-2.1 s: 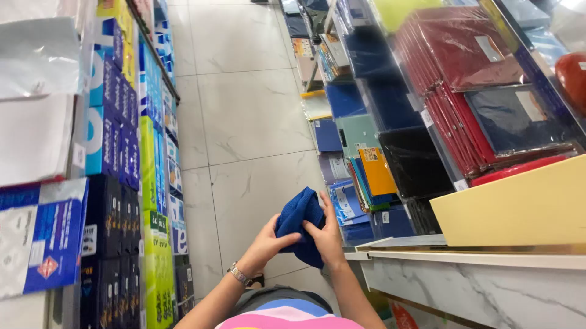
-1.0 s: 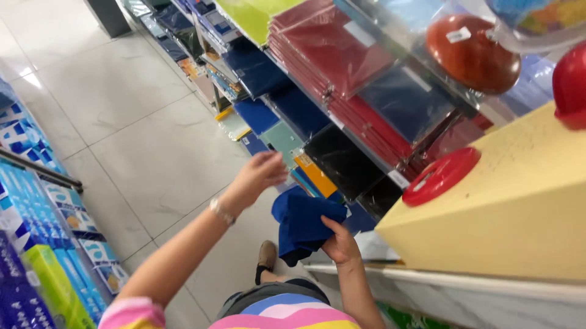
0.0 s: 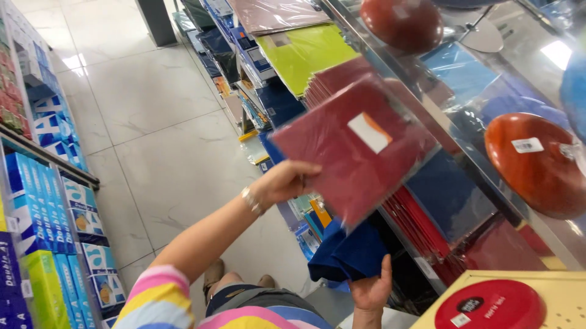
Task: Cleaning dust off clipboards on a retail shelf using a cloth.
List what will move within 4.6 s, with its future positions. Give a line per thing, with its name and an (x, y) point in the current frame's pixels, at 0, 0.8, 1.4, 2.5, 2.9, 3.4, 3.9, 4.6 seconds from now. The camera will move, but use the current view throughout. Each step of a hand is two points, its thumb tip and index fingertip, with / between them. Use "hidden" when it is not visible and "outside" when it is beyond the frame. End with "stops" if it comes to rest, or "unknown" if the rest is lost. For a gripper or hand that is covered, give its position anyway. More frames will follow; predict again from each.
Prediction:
blue cleaning cloth: (349, 253) (351, 214) (353, 177) (222, 162) (288, 206) (288, 237) (291, 251) (293, 254)
maroon clipboard: (355, 148) (285, 190) (201, 162) (204, 131) (222, 114) (309, 83) (336, 81) (331, 74)
left hand: (318, 166)/(325, 160) (244, 221)/(258, 201) (192, 223)/(200, 208) (172, 201)/(180, 178) (172, 164)/(183, 145) (284, 96)/(292, 99) (325, 85)/(304, 118) (364, 157)/(366, 171)
right hand: (388, 258)/(372, 240) (350, 194)/(333, 178) (376, 186)/(368, 162) (191, 200)/(197, 172) (283, 217)/(293, 210) (296, 248)/(301, 238) (299, 262)/(301, 251) (304, 264)/(307, 254)

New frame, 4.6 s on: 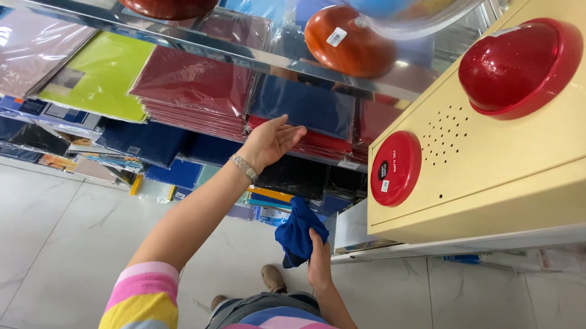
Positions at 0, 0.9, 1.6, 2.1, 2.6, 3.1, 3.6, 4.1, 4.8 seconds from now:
blue cleaning cloth: (299, 233) (300, 232) hidden hidden (226, 174) (220, 151) (195, 228) (314, 215) (310, 221)
navy blue clipboard: (305, 101) (291, 124) (269, 205) (217, 202) (178, 209) (179, 231) (152, 187) (220, 184) (298, 117)
left hand: (283, 115)/(293, 124) (277, 158)/(285, 161) (222, 246)/(227, 229) (187, 260)/(188, 244) (186, 271)/(180, 252) (190, 280)/(186, 257) (147, 281)/(137, 259) (194, 247)/(197, 225) (289, 146)/(289, 153)
right hand: (314, 232)/(307, 222) (320, 228)/(313, 221) (323, 195)/(306, 185) (297, 187)/(282, 181) (206, 232)/(213, 189) (189, 194)/(190, 159) (194, 278)/(189, 256) (304, 212)/(300, 208) (323, 214)/(317, 210)

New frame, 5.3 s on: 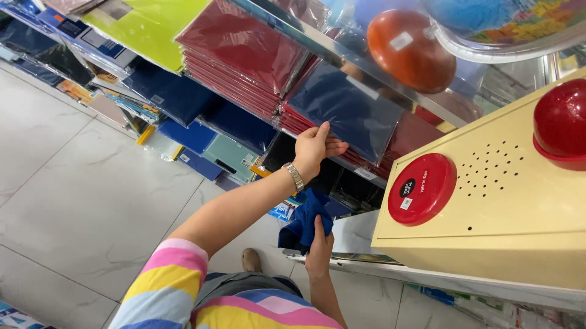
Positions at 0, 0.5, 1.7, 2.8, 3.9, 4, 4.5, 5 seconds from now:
blue cleaning cloth: (305, 223) (302, 229) (258, 206) (202, 153) (82, 80) (70, 98) (168, 146) (167, 76)
navy blue clipboard: (346, 108) (355, 113) (353, 132) stops
pale pink clipboard: (69, 5) (69, 5) (69, 5) (88, 20) (24, 47) (18, 33) (82, 74) (140, 144)
left hand: (326, 122)/(332, 134) (340, 126)/(345, 139) (178, 155)/(187, 164) (106, 98)/(114, 90) (85, 167)/(95, 156) (73, 158)/(80, 148) (53, 154)/(63, 134) (74, 184)/(94, 175)
right hand: (320, 218)/(316, 211) (317, 223)/(313, 217) (270, 195)/(267, 190) (214, 147)/(210, 145) (55, 119)/(57, 78) (53, 142)/(37, 105) (196, 135)/(172, 118) (194, 141)/(168, 120)

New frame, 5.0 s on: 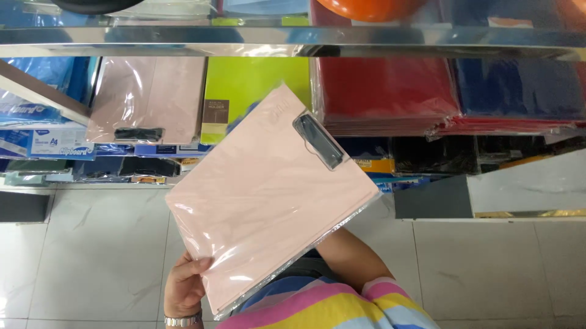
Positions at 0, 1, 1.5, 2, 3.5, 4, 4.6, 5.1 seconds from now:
blue cleaning cloth: (240, 122) (294, 182) (302, 183) (314, 184) (253, 149) (245, 185) (341, 148) (326, 180)
pale pink clipboard: (270, 201) (148, 105) (153, 102) (135, 96) stops
lime green clipboard: (252, 87) (252, 87) (252, 87) (269, 100) (221, 175) (208, 161) (235, 186) (234, 162)
left hand: (206, 260)/(212, 243) (179, 134)/(173, 132) (175, 127)/(179, 133) (263, 129)/(274, 129) (238, 239)/(243, 230) (236, 234)/(238, 224) (223, 228)/(229, 212) (226, 221)/(231, 204)
right hand: (298, 169)/(262, 163) (334, 166)/(298, 162) (341, 170)/(305, 168) (356, 174)/(322, 171) (242, 200)/(249, 186) (238, 240)/(221, 211) (339, 136)/(312, 129) (309, 146)/(287, 141)

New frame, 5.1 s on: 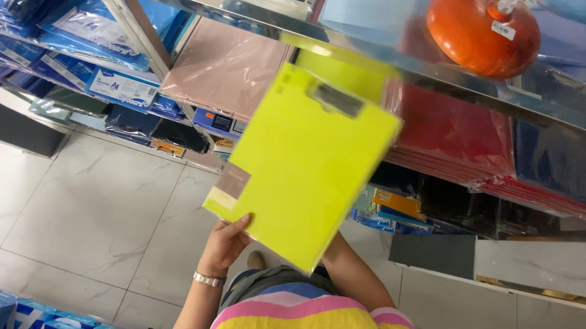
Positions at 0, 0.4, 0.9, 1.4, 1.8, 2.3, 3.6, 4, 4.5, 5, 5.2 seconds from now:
blue cleaning cloth: (347, 204) (329, 222) (342, 223) (342, 220) (343, 224) (360, 233) (216, 226) (252, 192) (270, 182) (317, 187) (318, 189)
lime green clipboard: (302, 166) (300, 140) (333, 115) (340, 111) stops
periwinkle blue labeled folder: (222, 123) (222, 123) (222, 123) (222, 123) (222, 123) (255, 128) (215, 233) (180, 270) (158, 250) (187, 255) (214, 275)
left hand: (244, 217)/(252, 202) (263, 188)/(272, 176) (298, 142)/(317, 154) (306, 149)/(315, 159) (278, 156)/(280, 164) (259, 127)/(261, 135) (223, 268)/(226, 256) (230, 273)/(230, 256) (218, 266)/(213, 252) (224, 265)/(226, 252) (228, 273)/(235, 255)
right hand: (343, 168)/(322, 157) (347, 200)/(332, 192) (369, 221)/(350, 209) (369, 213)/(347, 205) (367, 212)/(346, 207) (385, 225)/(366, 218) (224, 280)/(201, 259) (239, 227)/(232, 199) (265, 207)/(267, 186) (311, 182)/(297, 175) (308, 180)/(283, 174)

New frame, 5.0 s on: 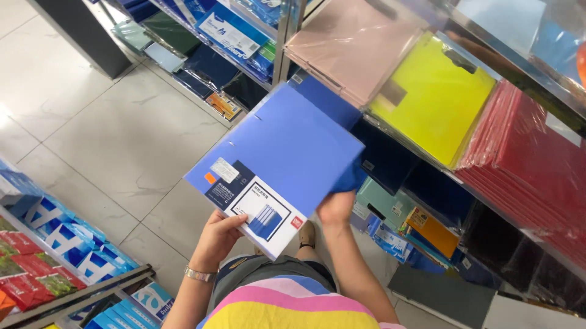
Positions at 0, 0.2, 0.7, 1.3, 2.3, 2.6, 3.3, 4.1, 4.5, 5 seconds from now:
blue cleaning cloth: (350, 177) (350, 180) (350, 185) (350, 191) (345, 201) (341, 200) (332, 194) (292, 188) (296, 149) (243, 99)
periwinkle blue labeled folder: (275, 169) (299, 193) (281, 189) (294, 168) (322, 109) (322, 110) (346, 128) stops
translucent blue A4 clipboard: outside outside outside outside outside outside outside outside outside (242, 86)
left hand: (241, 216)/(246, 205) (244, 224)/(254, 211) (236, 220)/(244, 208) (262, 200)/(268, 190) (316, 119)/(312, 129) (317, 123)/(315, 132) (256, 107)/(257, 117) (282, 87)/(281, 84) (202, 133)/(208, 122) (211, 170)/(222, 164)
right hand: (347, 170)/(334, 160) (350, 165)/(327, 152) (320, 173)/(314, 159) (342, 179)/(323, 174) (360, 191)/(344, 189) (354, 189)/(339, 187) (345, 184)/(329, 182) (312, 182)/(295, 175) (314, 143)/(296, 128) (315, 125)/(300, 116)

